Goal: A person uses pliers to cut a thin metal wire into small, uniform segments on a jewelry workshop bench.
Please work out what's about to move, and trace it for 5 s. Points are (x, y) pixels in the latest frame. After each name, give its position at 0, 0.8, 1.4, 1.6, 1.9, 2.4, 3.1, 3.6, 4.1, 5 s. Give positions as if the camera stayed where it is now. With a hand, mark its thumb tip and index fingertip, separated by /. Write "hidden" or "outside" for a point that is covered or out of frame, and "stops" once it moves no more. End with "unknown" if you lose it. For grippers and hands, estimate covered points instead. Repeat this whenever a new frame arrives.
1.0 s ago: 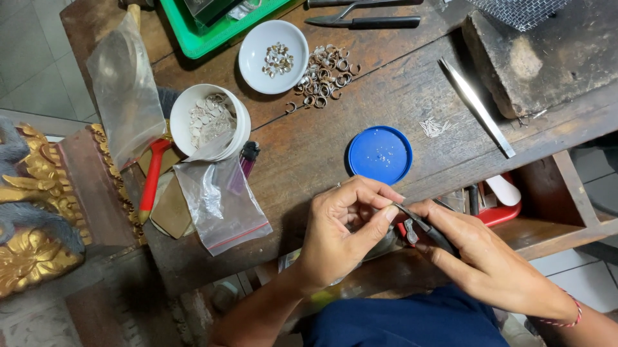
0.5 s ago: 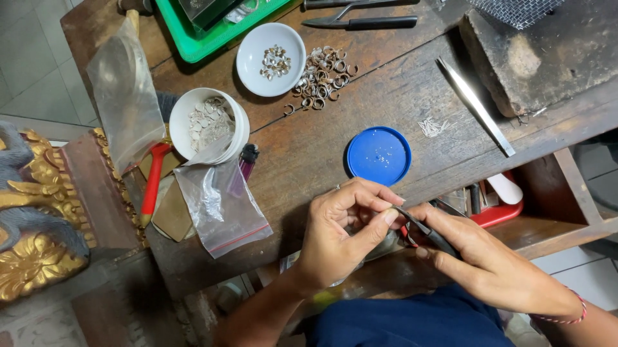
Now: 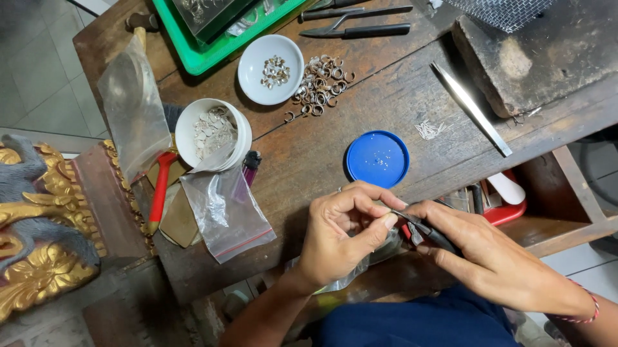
black-handled cutting pliers: (428, 229) (421, 209) (417, 197) (407, 196) (445, 175) (470, 169) (439, 211) (431, 225) (431, 227) (435, 221)
thin flat metal strip: (388, 208) (382, 188) (364, 178) (360, 179) (345, 168) (341, 153) (379, 181) (391, 193) (395, 199) (389, 205)
left hand: (394, 219)/(384, 223) (384, 197)/(376, 202) (365, 185)/(364, 190) (362, 186)/(357, 194) (345, 176)/(340, 183) (337, 163)/(341, 161) (375, 188)/(371, 193) (390, 199)/(387, 198) (393, 206)/(389, 206) (380, 213)/(379, 211)
right hand: (426, 247)/(397, 228) (415, 224)/(412, 235) (423, 212)/(377, 167) (418, 212)/(372, 156) (429, 192)/(407, 146) (441, 183)/(429, 156) (419, 221)/(403, 203) (415, 243)/(394, 211) (415, 242)/(396, 210) (427, 241)/(400, 217)

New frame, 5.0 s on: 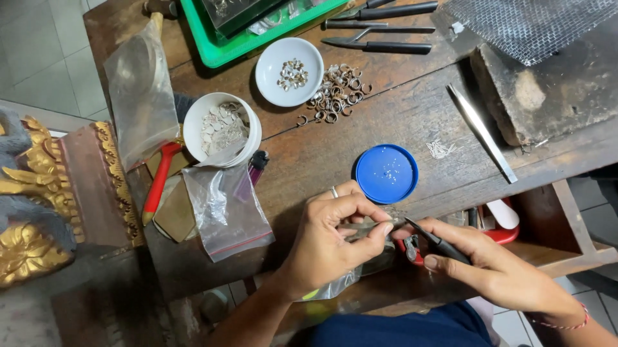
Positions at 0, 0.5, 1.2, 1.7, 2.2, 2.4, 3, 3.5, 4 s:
black-handled cutting pliers: (435, 241) (423, 251) (422, 253) (422, 256) (420, 262) (424, 259) stops
thin flat metal strip: (397, 222) (386, 229) (387, 234) (388, 242) (389, 247) (391, 244) (388, 240) stops
left hand: (386, 228)/(386, 226) (380, 232)/(380, 227) (376, 236)/(383, 234) (380, 243)/(387, 239) (381, 248)/(391, 242) (383, 246)/(390, 239) (382, 241)/(386, 236) stops
right hand: (426, 260)/(400, 234) (413, 268)/(390, 247) (414, 276)/(386, 249) (419, 284)/(380, 258) (424, 290)/(376, 265) (421, 285)/(377, 258) (420, 280)/(388, 245) stops

